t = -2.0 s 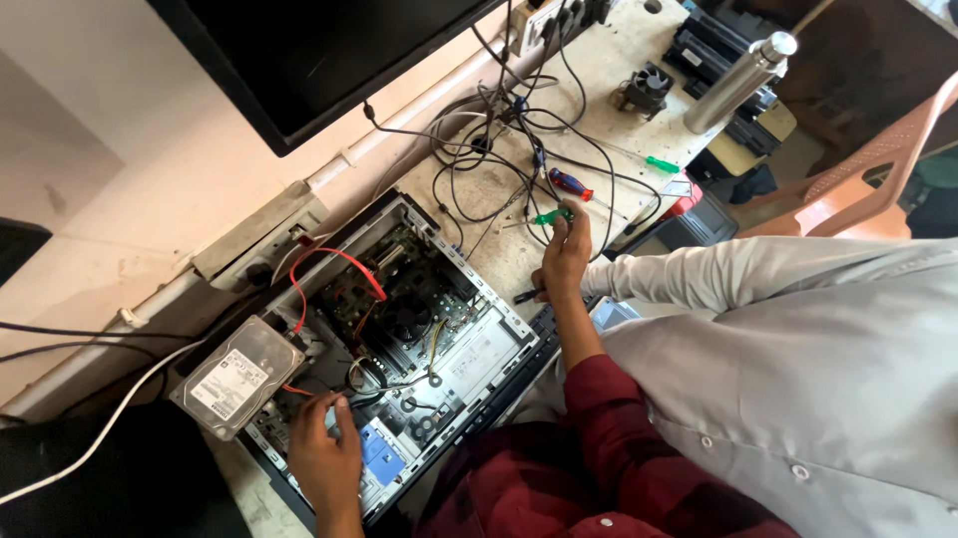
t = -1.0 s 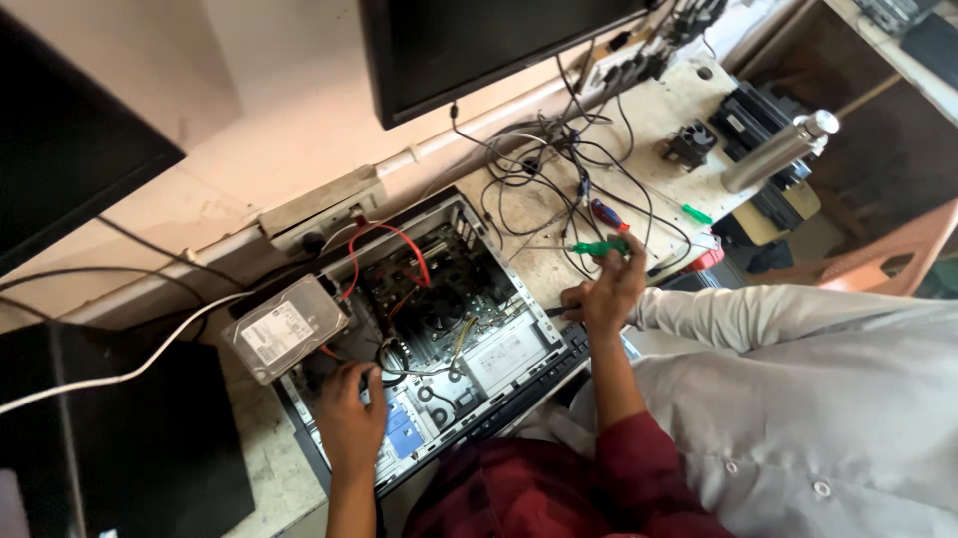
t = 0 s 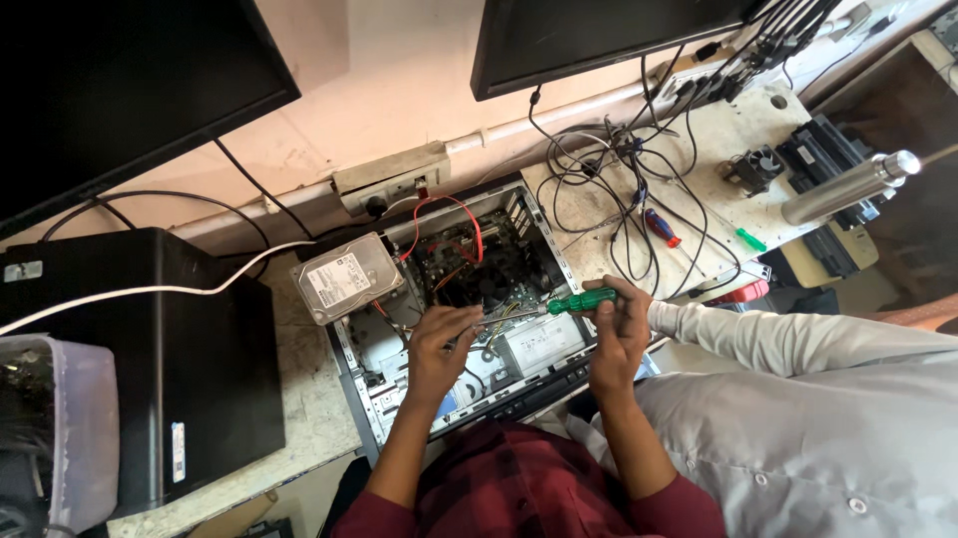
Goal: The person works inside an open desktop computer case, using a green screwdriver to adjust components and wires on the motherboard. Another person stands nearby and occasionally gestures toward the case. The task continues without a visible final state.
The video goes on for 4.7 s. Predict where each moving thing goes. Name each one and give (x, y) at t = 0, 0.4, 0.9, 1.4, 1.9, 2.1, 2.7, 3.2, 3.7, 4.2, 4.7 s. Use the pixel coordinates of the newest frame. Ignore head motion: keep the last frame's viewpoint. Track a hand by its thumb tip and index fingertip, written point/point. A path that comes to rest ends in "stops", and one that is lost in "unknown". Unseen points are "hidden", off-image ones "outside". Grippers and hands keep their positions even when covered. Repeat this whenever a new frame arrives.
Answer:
large green-handled screwdriver: (558, 306) (551, 309) (517, 325) (532, 311) (516, 324) (500, 326) stops
left hand: (476, 328)/(479, 312) (479, 328)/(475, 318) (473, 334)/(472, 324) (464, 331)/(462, 321) (443, 326)/(439, 295) (442, 325)/(442, 300) (444, 327)/(444, 305) stops
right hand: (604, 301)/(608, 279) (595, 307)/(598, 286) (531, 339)/(543, 311) (543, 316)/(578, 283) (522, 327)/(540, 301) (502, 330)/(508, 311) (494, 333)/(492, 313) (490, 334)/(491, 315) (490, 335)/(490, 315) (489, 331)/(493, 307) (488, 332)/(490, 307)

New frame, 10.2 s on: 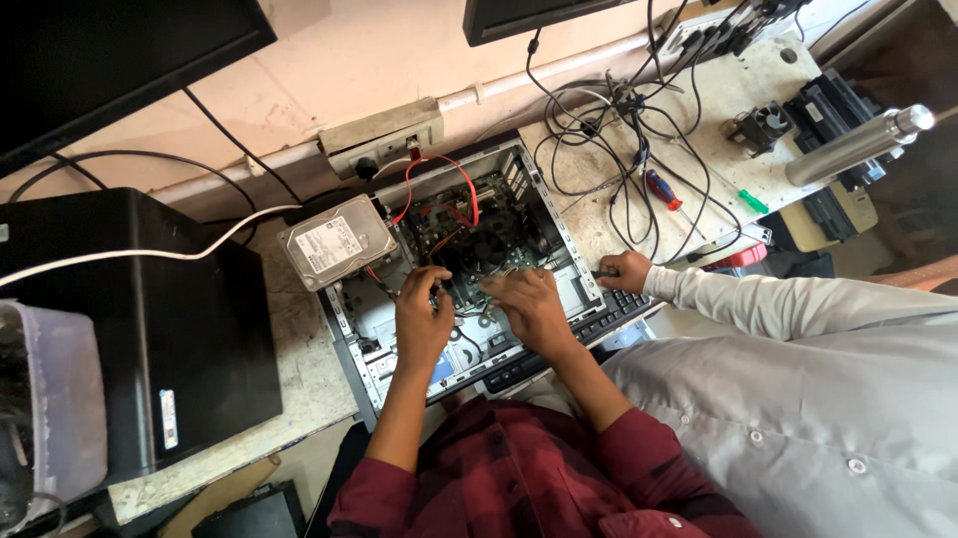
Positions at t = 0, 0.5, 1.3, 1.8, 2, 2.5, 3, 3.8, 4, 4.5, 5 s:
large green-handled screwdriver: (491, 297) (493, 300) (658, 251) (674, 232) (672, 225) (582, 249) (548, 262) (545, 263) (562, 255) (610, 250) (573, 254)
left hand: (442, 293)/(445, 273) (446, 297)/(449, 278) (457, 286)/(457, 278) (468, 291)/(463, 284) (474, 293)/(467, 282) (484, 296)/(467, 276) (480, 292)/(473, 283) (482, 293)/(475, 283) (484, 292)/(467, 266) (468, 281)/(457, 267) (466, 277)/(458, 268)
right hand: (496, 303)/(482, 285) (501, 309)/(489, 285) (676, 255)/(684, 244) (709, 240)/(718, 230) (719, 233)/(726, 220) (632, 239)/(631, 225) (592, 252)/(588, 236) (568, 266)/(586, 223) (584, 253)/(608, 217) (634, 254)/(657, 225) (583, 262)/(589, 240)

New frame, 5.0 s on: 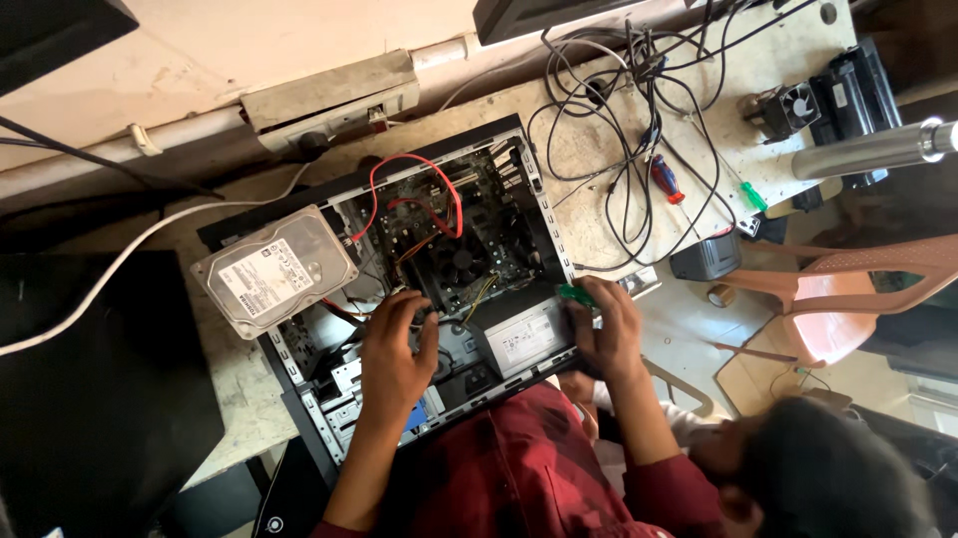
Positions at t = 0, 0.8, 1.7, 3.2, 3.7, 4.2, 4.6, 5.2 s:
right hand: (573, 299)/(587, 281) (549, 294)/(555, 277) (570, 304)/(569, 270) (563, 295)/(565, 264) (565, 295)/(568, 261) (558, 292)/(561, 266) (561, 289)/(564, 253) (552, 293)/(554, 265)

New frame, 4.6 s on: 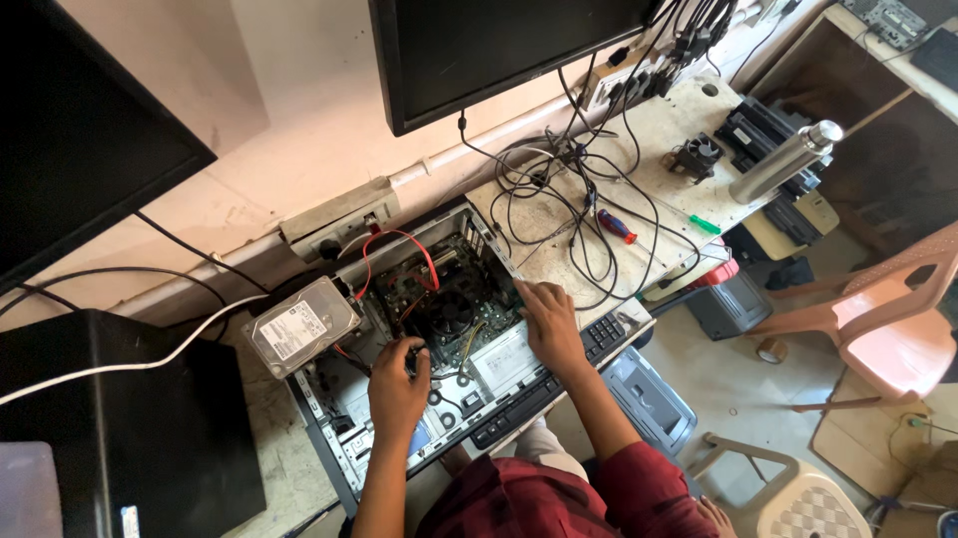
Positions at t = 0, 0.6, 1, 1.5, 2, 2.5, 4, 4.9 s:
large green-handled screwdriver: (519, 306) (510, 304) (514, 305) (513, 301) (517, 299) (512, 296) (553, 298) (596, 262)
left hand: (425, 350)/(418, 342) (422, 348)/(417, 341) (407, 345)/(407, 337) (373, 341)/(396, 335) (370, 340)/(396, 334) (364, 344)/(393, 336) (376, 345)/(391, 345) (386, 356)/(381, 352)
right hand: (522, 311)/(516, 279) (514, 314)/(508, 289) (520, 308)/(506, 289) (523, 307)/(514, 286) (518, 302)/(515, 285) (520, 306)/(508, 283) (581, 289)/(585, 274) (605, 264)/(612, 252)

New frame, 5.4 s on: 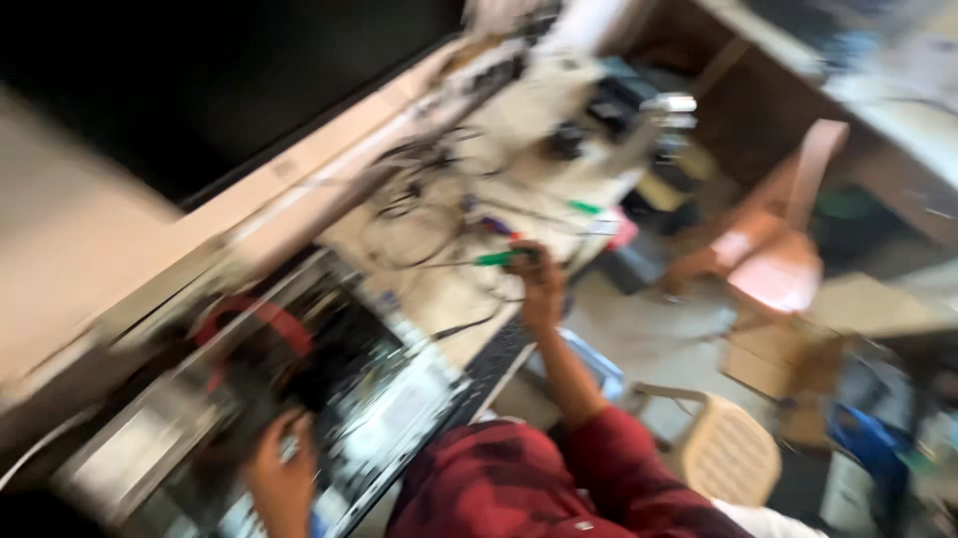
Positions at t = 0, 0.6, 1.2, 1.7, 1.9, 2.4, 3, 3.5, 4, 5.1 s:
large green-handled screwdriver: (486, 260) (350, 347) (341, 366) (337, 376) (341, 372) (336, 358) (333, 365) (322, 373) (332, 357) (310, 346)
left hand: (309, 417)/(298, 414) (287, 423)/(257, 413) (287, 426)/(269, 427) (292, 434)/(282, 435) (294, 434)/(283, 439) (295, 433)/(278, 442) (298, 429)/(274, 441) (298, 433)/(279, 445) (295, 429)/(253, 437) (277, 426)/(228, 424)
right hand: (519, 256)/(516, 249) (385, 318)/(379, 309) (372, 337)/(362, 327) (368, 346)/(359, 341) (369, 340)/(360, 337) (351, 338)/(344, 301) (352, 345)/(341, 311) (340, 356)/(331, 318) (349, 337)/(344, 303) (328, 338)/(328, 302)

